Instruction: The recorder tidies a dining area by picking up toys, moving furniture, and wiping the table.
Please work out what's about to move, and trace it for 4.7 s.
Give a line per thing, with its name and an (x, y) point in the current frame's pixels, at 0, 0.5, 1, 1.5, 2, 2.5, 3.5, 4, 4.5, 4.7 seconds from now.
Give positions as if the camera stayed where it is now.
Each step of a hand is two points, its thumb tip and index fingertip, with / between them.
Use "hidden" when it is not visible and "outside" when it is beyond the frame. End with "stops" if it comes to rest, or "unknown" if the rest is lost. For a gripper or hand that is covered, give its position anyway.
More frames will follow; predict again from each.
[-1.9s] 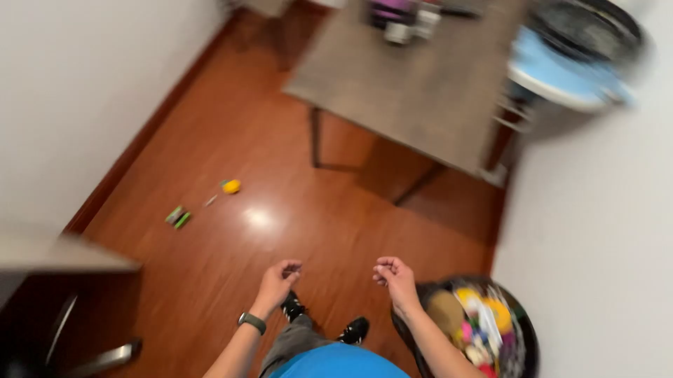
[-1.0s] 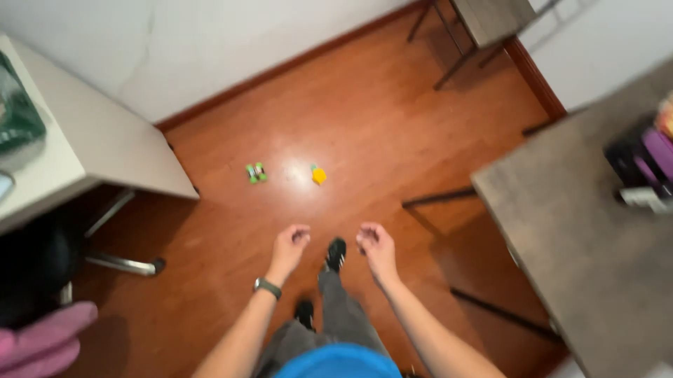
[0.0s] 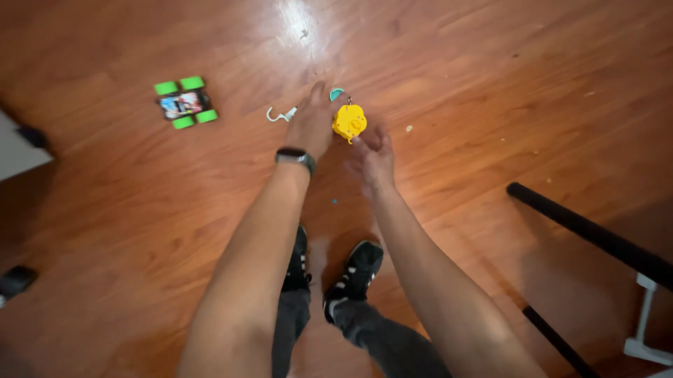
yellow toy with teal tag: (349, 121) (344, 153) outside hidden outside outside outside outside hidden hidden
left hand: (326, 113)/(343, 92) (332, 149)/(336, 135) outside unknown
right hand: (355, 139)/(374, 125) (343, 153)/(353, 138) outside/(405, 341) unknown

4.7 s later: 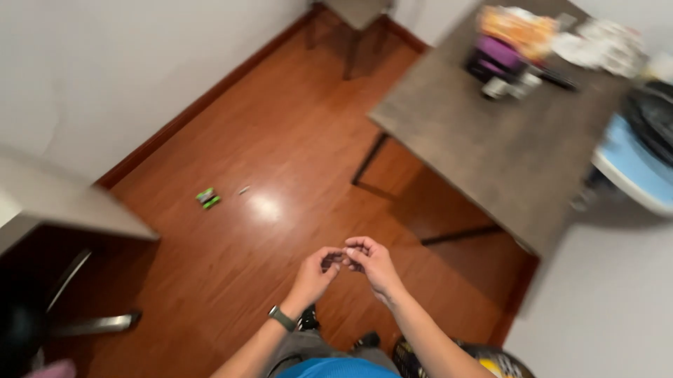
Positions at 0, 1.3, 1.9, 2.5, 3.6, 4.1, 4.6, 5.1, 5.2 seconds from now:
toy car with green wheels: (208, 198) (208, 198) (208, 198) (198, 212) (275, 225) (314, 312) outside outside outside
small white plastic hook: (244, 190) (244, 190) (260, 215) (241, 240) (329, 266) (329, 359) outside outside outside
left hand: (337, 264)/(341, 252) (165, 180)/(160, 170) (201, 157)/(197, 139) (188, 180)/(183, 174) (195, 194)/(214, 173) (257, 308)/(286, 299) outside outside outside
right hand: (351, 249)/(348, 244) (207, 173)/(212, 170) (235, 171)/(237, 171) (221, 195)/(223, 192) (243, 215)/(251, 214) (273, 345)/(282, 345) outside outside outside

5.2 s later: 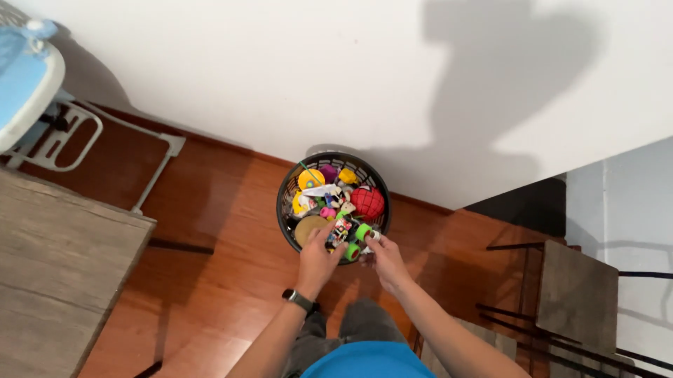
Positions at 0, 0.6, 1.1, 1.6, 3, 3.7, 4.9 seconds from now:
toy car with green wheels: (346, 232) (352, 202) stops
small white plastic hook: (373, 237) (376, 185) hidden hidden hidden hidden hidden
left hand: (346, 244)/(334, 221) (356, 187)/(347, 176) (344, 227)/(344, 215) (282, 377)/(272, 366) outside outside outside
right hand: (368, 236)/(362, 237) (369, 191)/(366, 190) (364, 218)/(361, 213) (296, 335)/(286, 330) outside outside outside

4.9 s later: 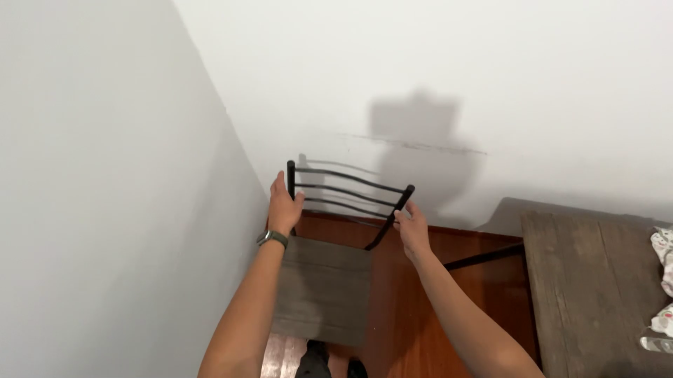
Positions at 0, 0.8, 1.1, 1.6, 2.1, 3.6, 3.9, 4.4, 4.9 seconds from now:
black metal chair with wooden seat: (328, 257) (365, 234) (390, 254) (346, 204) (302, 164) (591, 68) stops
wooden dining table: (599, 299) (599, 299) (599, 299) (599, 299) (599, 299) (599, 299) (599, 299) outside outside
left hand: (300, 192)/(280, 172) (352, 146)/(353, 143) (349, 179)/(349, 173) (276, 206)/(273, 198) (239, 198)/(237, 185) (424, 141)/(431, 130) (470, 214)/(476, 207) (495, 244)/(486, 245) (502, 239)/(500, 242)
right hand: (398, 210)/(408, 199) (446, 205)/(462, 202) (453, 211)/(467, 210) (362, 150)/(373, 141) (302, 156)/(317, 147) (468, 246)/(468, 245) (493, 333)/(492, 332) (520, 326)/(523, 347) (515, 319)/(525, 336)

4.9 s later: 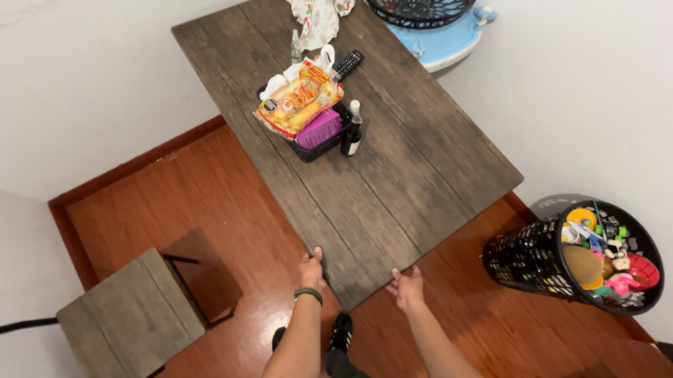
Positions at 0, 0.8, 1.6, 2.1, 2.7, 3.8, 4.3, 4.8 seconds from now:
wooden dining table: (345, 136) (347, 146) (340, 148) (342, 158) (339, 168) (318, 170) (321, 181) (314, 178)
left hand: (319, 247)/(320, 245) (313, 254)/(315, 252) (308, 261)/(309, 259) (304, 273)/(302, 269) (296, 287)/(298, 280) (282, 303)/(284, 297) (271, 310)/(272, 305) (258, 303)/(250, 303)
right hand: (393, 270)/(407, 260) (388, 278)/(395, 270) (385, 284)/(391, 275) (380, 301)/(386, 294) (375, 315)/(380, 308) (365, 324)/(370, 320) (373, 321)/(375, 320) (395, 285)/(393, 286)

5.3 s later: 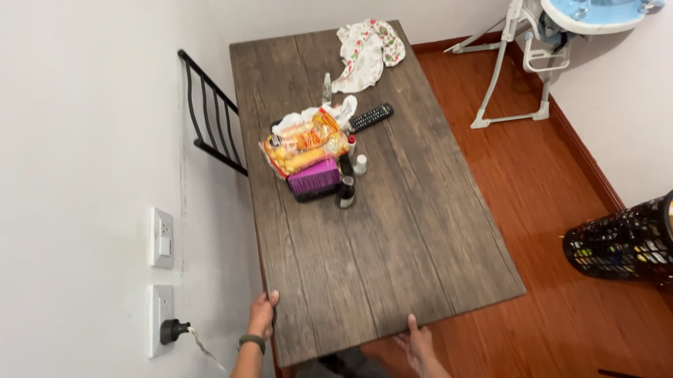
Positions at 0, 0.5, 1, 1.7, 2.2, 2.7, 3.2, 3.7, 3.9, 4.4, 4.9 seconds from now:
black metal chair with wooden seat: (216, 118) (216, 118) (216, 118) (216, 118) (216, 118) (218, 203) (222, 208) (261, 244) stops
wooden dining table: (360, 184) (350, 188) (357, 176) (360, 169) (359, 173) (356, 174) (349, 177) (331, 188) (324, 185) (328, 205) (355, 203)
left hand: (277, 293)/(275, 290) (271, 300)/(274, 298) (272, 280)/(272, 279) (274, 265)/(272, 266) (253, 248)/(215, 258) (221, 242)/(219, 234) (223, 259)/(224, 252) (238, 278)/(223, 279) (277, 317)/(266, 317) (272, 343)/(268, 343) (278, 335)/(275, 332)
right hand: (411, 315)/(410, 320) (408, 317)/(406, 323) (404, 309)/(399, 322) (400, 291)/(391, 297) (406, 297)/(403, 302) (411, 303)/(410, 302) (412, 300)/(410, 306) (406, 304)/(404, 309) (405, 302)/(402, 306) (404, 328)/(400, 331) (414, 342)/(408, 344)

